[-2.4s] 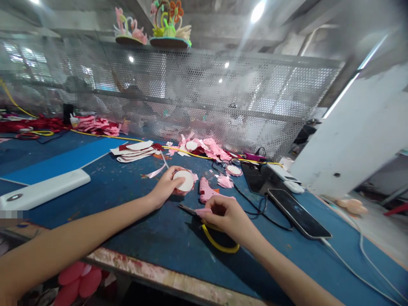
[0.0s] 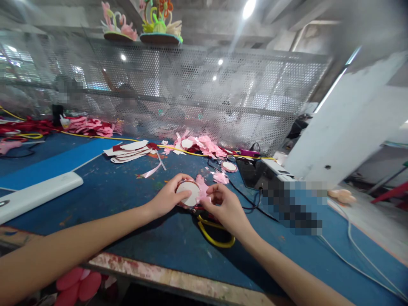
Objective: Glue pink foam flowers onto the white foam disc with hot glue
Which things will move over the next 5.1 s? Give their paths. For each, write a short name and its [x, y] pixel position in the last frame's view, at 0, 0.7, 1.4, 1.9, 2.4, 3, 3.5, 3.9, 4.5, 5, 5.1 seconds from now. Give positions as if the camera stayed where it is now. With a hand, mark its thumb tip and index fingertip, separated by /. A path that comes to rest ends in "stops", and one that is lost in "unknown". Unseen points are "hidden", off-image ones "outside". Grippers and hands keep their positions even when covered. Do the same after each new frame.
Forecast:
white foam disc with pink flower: [188, 193] [188, 193] [186, 187] [188, 194] [189, 194] [187, 182] [186, 183] [189, 186] stops
small pink ribbon petal: [203, 196] [204, 197] [201, 195] [205, 207] [206, 208] [203, 194] stops
left hand: [193, 193]/[193, 182] [192, 193]/[193, 182] [191, 191]/[190, 179] [187, 199]/[186, 200] [187, 197]/[186, 200] [192, 187]/[190, 177] [192, 188]/[190, 178] [194, 191]/[192, 180] stops
right hand: [200, 199]/[208, 195] [201, 196]/[208, 196] [212, 183]/[214, 186] [222, 177]/[223, 184] [218, 181]/[221, 185] [208, 189]/[209, 192] [201, 198]/[204, 205] [201, 195]/[205, 203] [201, 197]/[208, 198] [201, 196]/[206, 196] [200, 196]/[203, 197]

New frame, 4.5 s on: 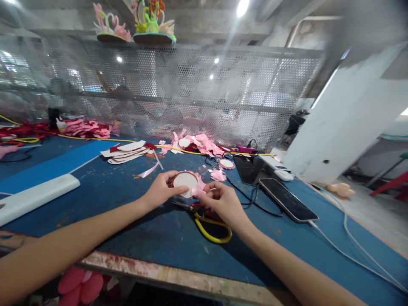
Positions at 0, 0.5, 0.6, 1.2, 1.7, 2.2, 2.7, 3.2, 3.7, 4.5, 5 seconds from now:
white foam disc with pink flower: [186, 184] [185, 184] [186, 184] [188, 188] [188, 188] [188, 189] [187, 189] [185, 190] [168, 178] [163, 182] [163, 182]
scissors with red and yellow handles: [207, 220] [207, 220] [207, 220] [207, 220] [207, 220] [207, 220] [207, 220] [207, 220] [207, 220] [211, 194] [214, 201]
small pink ribbon petal: [197, 192] [197, 193] [197, 193] [198, 195] [198, 196] [199, 196] [201, 199] [200, 196] [180, 185] stops
pink ribbon strip: [149, 171] [149, 171] [149, 171] [149, 171] [149, 171] [149, 171] [149, 171] [149, 171] [149, 171] [154, 160] [167, 163]
left hand: [190, 189]/[188, 179] [190, 189]/[189, 179] [191, 190]/[189, 179] [191, 192]/[190, 182] [191, 192]/[190, 181] [192, 193]/[192, 183] [192, 193]/[192, 183] [192, 194]/[192, 183] [176, 176]/[171, 172] [160, 161]/[160, 158] [173, 176]/[177, 164]
right hand: [196, 194]/[204, 194] [196, 192]/[202, 193] [196, 193]/[199, 194] [195, 195]/[201, 203] [196, 195]/[200, 202] [196, 196]/[198, 199] [194, 197]/[196, 200] [193, 196]/[196, 201] [217, 173]/[216, 178] [212, 201]/[209, 197] [201, 199]/[218, 204]

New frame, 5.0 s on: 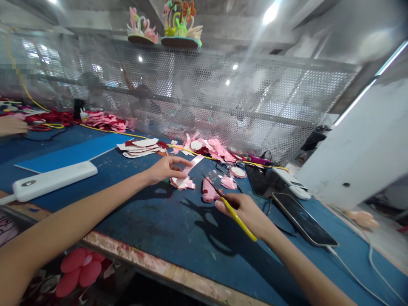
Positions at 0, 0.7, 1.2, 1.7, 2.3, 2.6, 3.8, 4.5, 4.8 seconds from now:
scissors with red and yellow handles: [229, 208] [225, 215] [224, 215] [224, 219] [224, 223] [220, 220] [222, 224] [215, 219] [215, 219]
pink ribbon strip: [193, 164] [205, 180] [205, 181] [198, 201] [198, 203] [197, 201] [194, 207] [182, 172] [190, 178]
left hand: [188, 177]/[192, 166] [194, 199]/[206, 179] [194, 200]/[206, 180] [200, 201]/[195, 200] [201, 203]/[193, 202] [202, 202]/[194, 203] [199, 206]/[193, 206] [187, 168]/[183, 170] [194, 178]/[190, 174]
right hand: [214, 204]/[230, 212] [207, 212]/[230, 222] [205, 209]/[225, 228] [216, 208]/[224, 235] [225, 198]/[222, 228] [239, 193]/[214, 237] [212, 206]/[226, 242] [222, 200]/[216, 189] [221, 197]/[220, 188]

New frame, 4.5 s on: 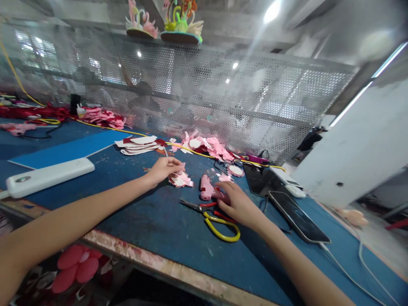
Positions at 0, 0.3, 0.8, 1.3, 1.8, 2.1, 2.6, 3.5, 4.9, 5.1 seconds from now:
pink hot glue gun: [208, 190] [215, 186] [218, 185] [203, 191] [203, 191] [203, 191] [207, 189] [210, 184] stops
pink ribbon strip: [180, 168] [187, 175] [183, 170] hidden hidden hidden [188, 174] stops
short pink ribbon offcut: hidden hidden hidden hidden [170, 191] [180, 208] stops
left hand: [186, 166]/[182, 167] [192, 175]/[188, 171] [186, 169]/[181, 163] [182, 174]/[183, 167] [182, 175]/[184, 171] [183, 169]/[181, 164] [189, 176]/[185, 166] stops
right hand: [220, 198]/[214, 187] [219, 195]/[218, 186] [219, 194]/[220, 189] [188, 178]/[193, 185] [179, 191]/[174, 195] [183, 208]/[184, 209] [215, 196]/[214, 194] [209, 188]/[212, 192] stops

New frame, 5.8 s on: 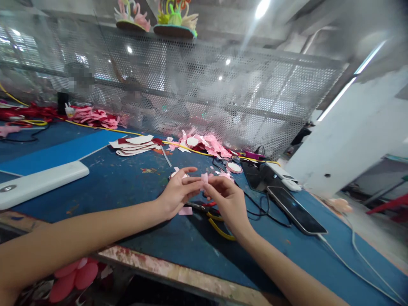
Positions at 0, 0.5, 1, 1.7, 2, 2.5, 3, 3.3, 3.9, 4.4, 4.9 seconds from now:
pink ribbon strip: [205, 178] [221, 175] [220, 177] [210, 183] [206, 185] [202, 186] [205, 185] [206, 185] [208, 183] stops
left hand: [205, 183]/[196, 170] [180, 173]/[183, 169] [160, 156]/[164, 150] [199, 178]/[201, 178] [207, 187]/[204, 184] [206, 188]/[202, 184] [208, 188]/[206, 186] [209, 190]/[206, 187] [210, 187]/[208, 185] stops
right hand: [204, 184]/[206, 185] [220, 176]/[222, 179] [220, 176]/[224, 181] [212, 183]/[214, 187] [206, 188]/[208, 191] [208, 195]/[204, 196] [205, 189]/[207, 190] [206, 187]/[209, 190] [208, 186]/[213, 188] [208, 186]/[217, 186] [210, 185]/[210, 185]

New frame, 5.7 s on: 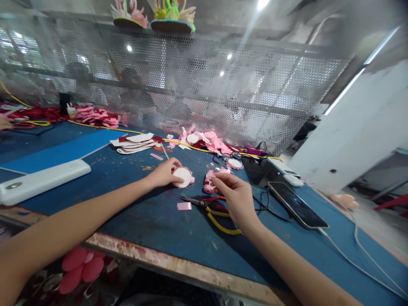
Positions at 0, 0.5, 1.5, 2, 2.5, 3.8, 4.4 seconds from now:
white foam disc with pink flower: [182, 177] [189, 184] [188, 185] [189, 176] [192, 180] [194, 186] [194, 186]
pink ribbon strip: [210, 175] [202, 187] [200, 190] [204, 180] [207, 183] stops
left hand: [185, 182]/[183, 168] [195, 185]/[199, 179] [195, 186]/[199, 180] [196, 177]/[199, 169] [198, 181]/[201, 173] [199, 186]/[201, 175] [198, 186]/[201, 175]
right hand: [211, 177]/[211, 175] [212, 194]/[205, 193] [206, 198]/[203, 193] [217, 180]/[218, 172] [203, 186]/[211, 181] [206, 189]/[207, 188] [207, 188]/[209, 189]

